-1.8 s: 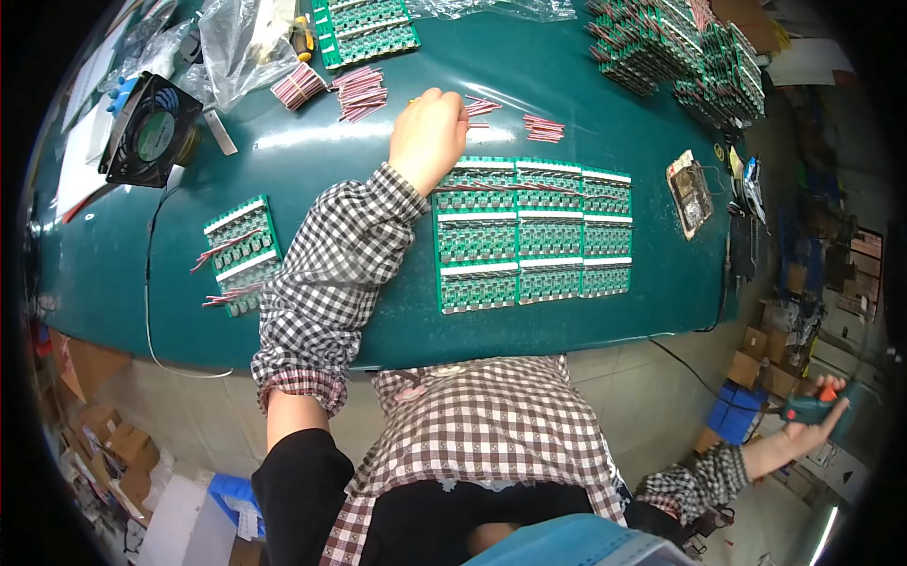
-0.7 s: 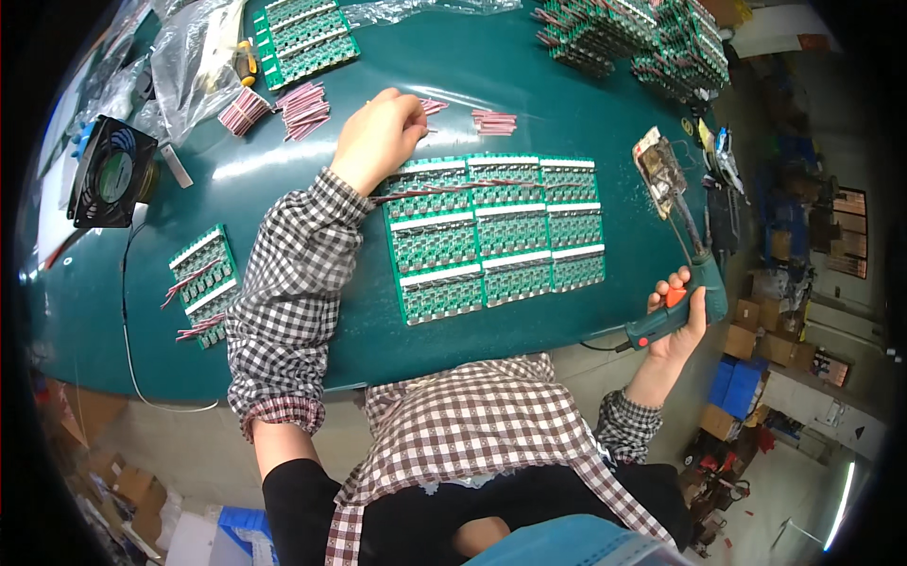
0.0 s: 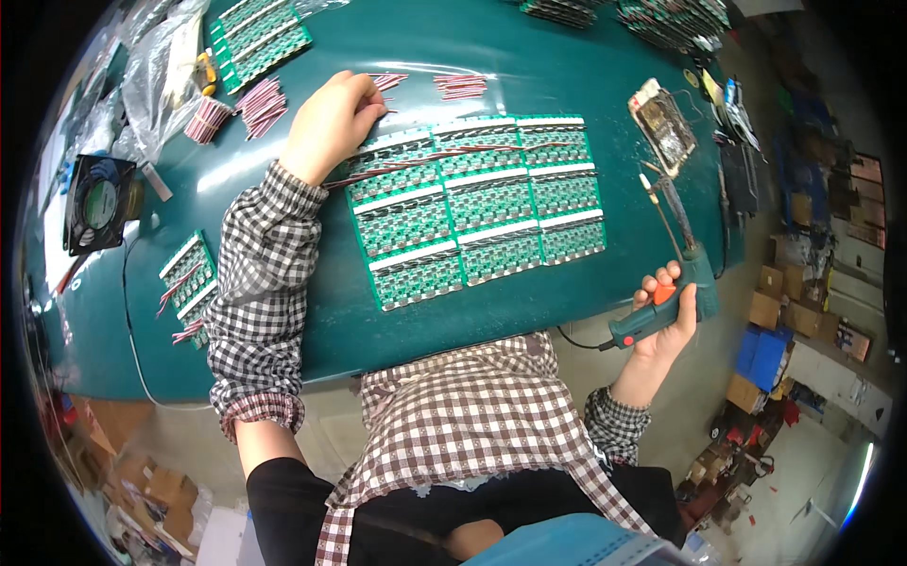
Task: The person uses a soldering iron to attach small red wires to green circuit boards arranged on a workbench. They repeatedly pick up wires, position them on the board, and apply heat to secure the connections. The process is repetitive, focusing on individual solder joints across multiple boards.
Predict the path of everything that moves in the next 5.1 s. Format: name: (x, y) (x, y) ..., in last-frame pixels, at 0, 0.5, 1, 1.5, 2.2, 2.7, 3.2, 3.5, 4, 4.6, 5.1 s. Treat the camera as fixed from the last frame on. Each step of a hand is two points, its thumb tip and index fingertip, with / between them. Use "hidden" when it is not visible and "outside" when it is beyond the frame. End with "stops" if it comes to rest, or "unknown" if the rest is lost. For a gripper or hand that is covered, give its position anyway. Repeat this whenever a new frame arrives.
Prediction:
green soldering gun: (694, 266) (684, 235) (696, 237) (699, 216) (676, 214) (640, 232) (599, 253) (554, 280) (552, 276) stops
short red and white wire: (390, 112) (390, 112) (390, 112) (374, 126) (345, 195) (327, 246) (349, 245) (362, 240) (376, 231) stops
left hand: (379, 105)/(370, 100) (560, 191)/(586, 150) (357, 117)/(364, 104) (366, 128)/(360, 121) (339, 218)/(336, 209) (335, 262)/(341, 240) (346, 247)/(347, 243) (367, 238)/(362, 233) (380, 232)/(375, 227) stops
right hand: (694, 287)/(674, 271) (684, 253)/(664, 242) (700, 259)/(676, 244) (703, 240)/(679, 225) (682, 248)/(653, 230) unknown

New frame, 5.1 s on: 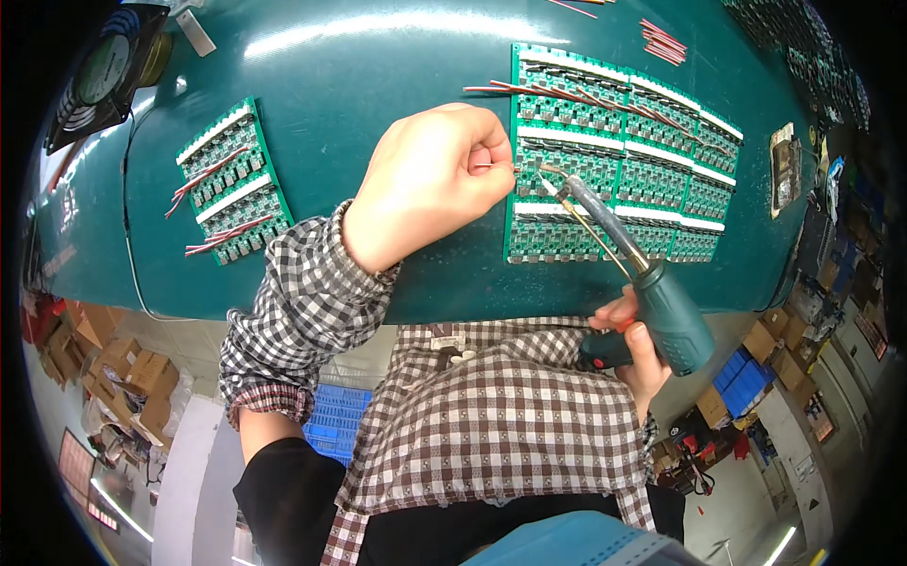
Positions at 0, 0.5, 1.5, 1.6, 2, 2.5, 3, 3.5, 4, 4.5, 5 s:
right hand: (631, 328)/(630, 285) (628, 326)/(630, 285) (617, 325)/(622, 284) (618, 323)/(622, 283) (615, 324)/(620, 285) (622, 327)/(626, 287) (623, 330)/(621, 291) (623, 335)/(623, 291) (619, 334)/(622, 294) (614, 332)/(617, 304) (611, 329)/(613, 310)

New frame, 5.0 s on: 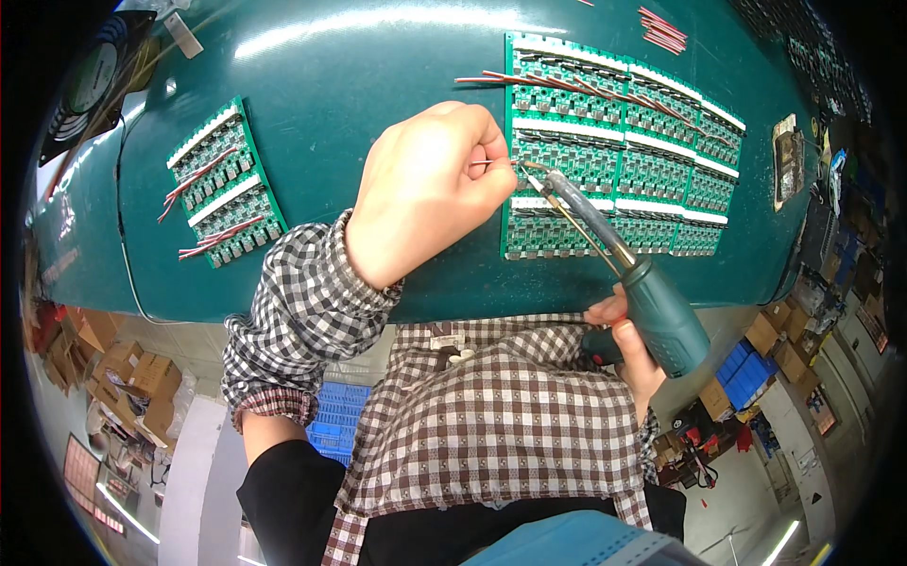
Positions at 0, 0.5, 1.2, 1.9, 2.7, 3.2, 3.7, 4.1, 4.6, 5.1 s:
green soldering gun: (643, 282) (642, 280) (649, 287) (643, 288) (643, 288) (638, 287) (646, 291) (676, 291) (810, 272) (789, 299)
short red and white wire: (490, 161) (490, 162) (487, 164) (488, 166) (488, 167) (484, 166) (480, 166) (477, 165) (447, 174) (447, 174)
right hand: (613, 323)/(615, 304) (611, 323)/(615, 301) (619, 329)/(620, 299) (612, 331)/(618, 287) (610, 331)/(618, 285) (610, 330)/(615, 284) (612, 334)/(619, 287) (652, 328)/(645, 289) (796, 290)/(797, 282) (777, 307)/(770, 283)

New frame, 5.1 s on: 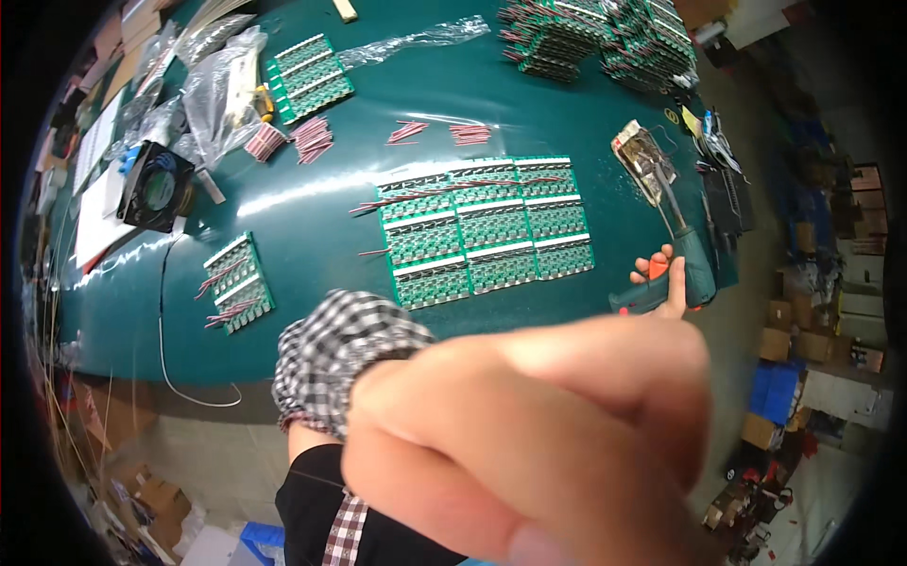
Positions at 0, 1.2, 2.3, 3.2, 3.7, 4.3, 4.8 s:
green soldering gun: (689, 246) (651, 235) (613, 224) (597, 220) (598, 211) (541, 199) (537, 210)
short red and white wire: (404, 143) (404, 143) (404, 143) (404, 143) (398, 166) (479, 250) (472, 259)
left hand: (582, 488)/(639, 497) (543, 162)/(545, 156) (401, 147)/(396, 141) (400, 147)/(393, 143) (405, 175)/(408, 173) (464, 288)/(471, 259) (469, 275)/(469, 264)
right hand: (680, 258)/(666, 248) (657, 260)/(622, 245) (617, 246)/(593, 240) (613, 238)/(578, 237) (608, 232)/(575, 228) (497, 251)/(520, 214) (498, 260)/(515, 226)

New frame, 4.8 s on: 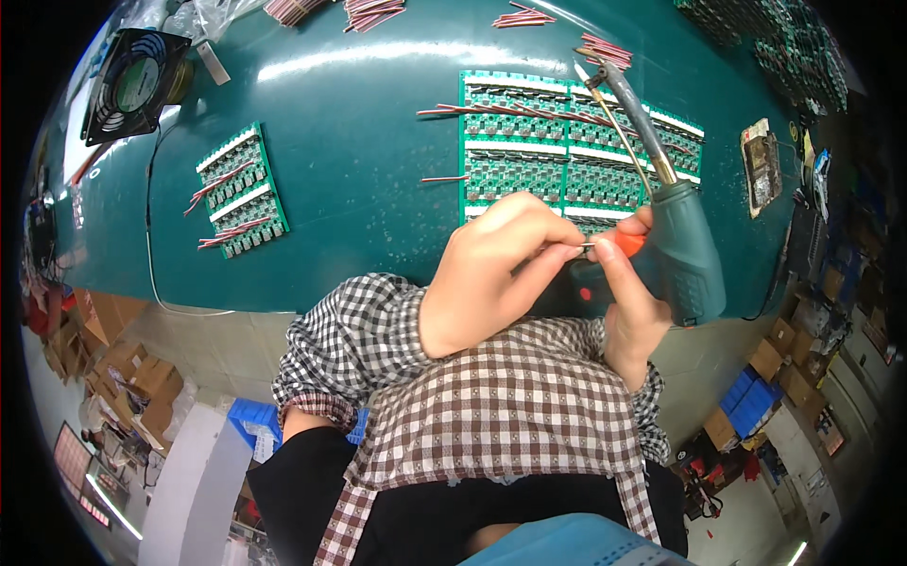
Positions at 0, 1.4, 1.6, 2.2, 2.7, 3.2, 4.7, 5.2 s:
green soldering gun: (676, 207) (649, 257) (646, 255) (633, 252) (631, 249) hidden (634, 254) (632, 255)
short red and white wire: (582, 246) (463, 171) stops
left hand: (564, 254)/(570, 241) (471, 174)/(466, 169) stops
right hand: (605, 246)/(639, 208) (644, 297)/(629, 269) (639, 296)/(626, 269) (622, 294)/(617, 268) (618, 292)/(615, 265) unknown

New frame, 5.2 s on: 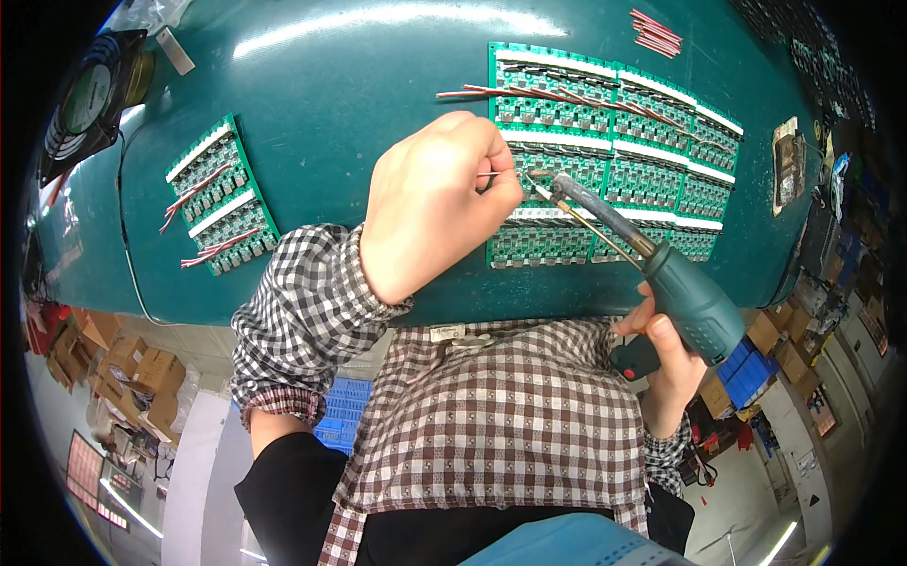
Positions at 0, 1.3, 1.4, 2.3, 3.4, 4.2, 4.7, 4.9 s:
right hand: (648, 318)/(649, 280) (649, 321)/(651, 282) (649, 322)/(651, 282) (646, 323)/(644, 288) (643, 319)/(643, 285) (648, 321)/(648, 287) (660, 322)/(654, 284) (667, 323)/(659, 283)

